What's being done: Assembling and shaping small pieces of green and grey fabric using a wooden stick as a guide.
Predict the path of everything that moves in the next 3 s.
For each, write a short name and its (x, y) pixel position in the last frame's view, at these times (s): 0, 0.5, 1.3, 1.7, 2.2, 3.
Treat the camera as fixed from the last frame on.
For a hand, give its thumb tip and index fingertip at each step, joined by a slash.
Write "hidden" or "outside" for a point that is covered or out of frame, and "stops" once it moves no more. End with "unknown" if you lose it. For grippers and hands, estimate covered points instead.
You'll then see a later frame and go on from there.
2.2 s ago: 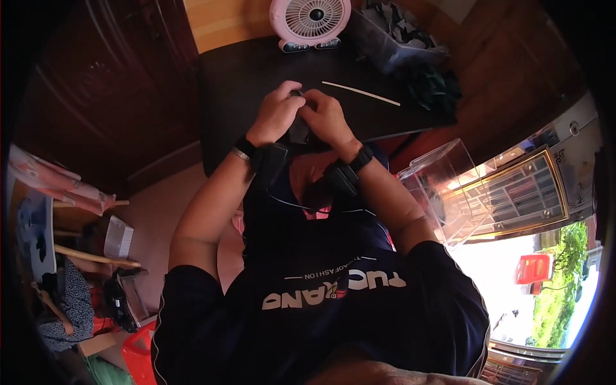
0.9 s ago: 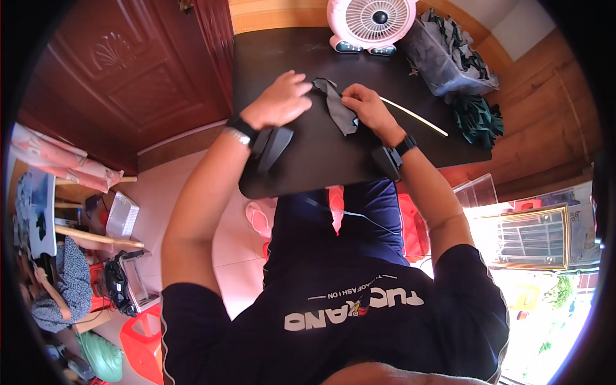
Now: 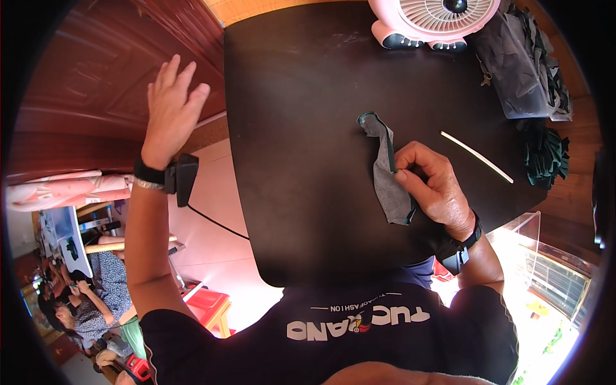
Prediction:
grey and green fabric piece: (386, 171) (385, 172) (434, 206) (429, 210) (427, 214) (398, 103)
left hand: (204, 87)/(192, 67) (338, 130)/(337, 109) (177, 152)/(161, 135) (262, 247)/(248, 209) (243, 224)/(222, 195) (394, 109)/(390, 114)
right hand: (399, 175)/(402, 173) (397, 168)/(397, 164) (448, 209)/(449, 206) (445, 217)/(448, 215) (444, 219)/(448, 217) (411, 97)/(410, 91)

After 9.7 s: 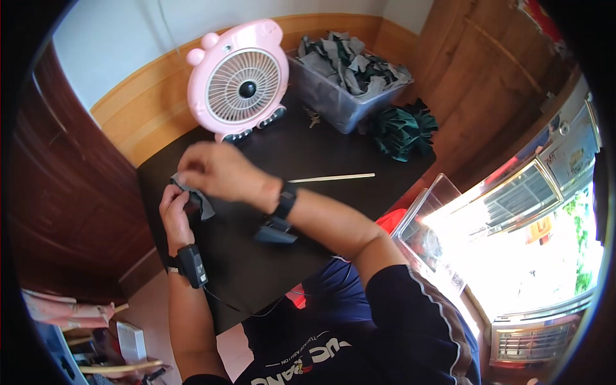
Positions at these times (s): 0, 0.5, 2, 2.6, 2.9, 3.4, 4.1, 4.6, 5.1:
grey and green fabric piece: (196, 196) (199, 205) (183, 195) (188, 190) (188, 187) (195, 195) (202, 201) (196, 196) (198, 194)
left hand: (186, 192)/(186, 195) (192, 197)/(192, 197) (172, 190)/(180, 194) (179, 191)/(183, 196) (184, 190)/(186, 193) (180, 191)/(179, 190) (195, 194)/(195, 198) stops
right hand: (184, 176)/(187, 169) (190, 192)/(198, 196) (193, 197)/(193, 197) (196, 193)/(198, 197) (195, 192)/(195, 195) (196, 187)/(202, 191) (195, 186)/(199, 192) (200, 179)/(202, 182) (198, 191)/(199, 195)

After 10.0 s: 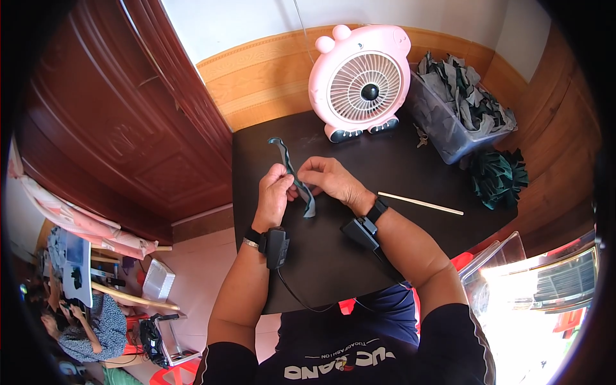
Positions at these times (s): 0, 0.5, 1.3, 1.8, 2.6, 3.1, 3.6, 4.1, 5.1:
grey and green fabric piece: (295, 178) (299, 183) (293, 187) (285, 168) (283, 167) (290, 165) (301, 187) (309, 184) (299, 189)
left hand: (292, 176)/(292, 182) (292, 175)/(292, 180) (286, 173)/(286, 177) (276, 167)/(279, 163) (297, 185)/(301, 183) (300, 194)/(300, 195) (300, 188)/(305, 184) (296, 189)/(306, 176) (288, 183)/(291, 181)
right hand: (301, 177)/(301, 178) (301, 175)/(303, 177) (301, 178)/(296, 172) (294, 194)/(281, 160) (299, 190)/(280, 169) (290, 196)/(306, 172) (300, 192)/(289, 193) (307, 195)/(303, 191) (301, 185)/(294, 184)

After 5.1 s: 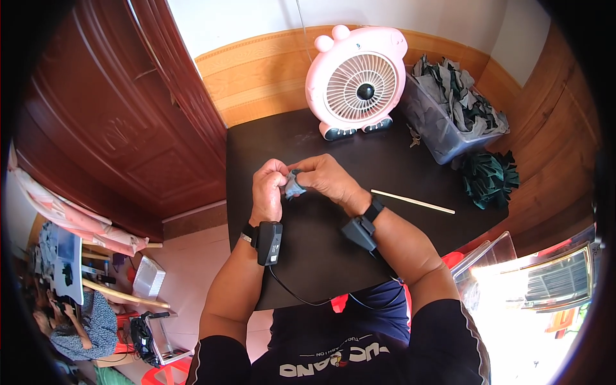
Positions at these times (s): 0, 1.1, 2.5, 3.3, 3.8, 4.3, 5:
grey and green fabric piece: (294, 185) (300, 177) (286, 178) (296, 181) (305, 181) (300, 177) (323, 192)
left hand: (283, 179)/(286, 177) (298, 178)/(299, 168) (280, 175)/(285, 170) (288, 182)/(291, 177) (297, 186)/(304, 179) (297, 179)/(299, 173) (319, 203)/(327, 209)
right hand: (296, 181)/(289, 180) (302, 172)/(308, 167) (297, 175)/(291, 164) (299, 164)/(298, 159) (304, 158)/(303, 153) (308, 153)/(306, 148) (302, 169)/(295, 167)

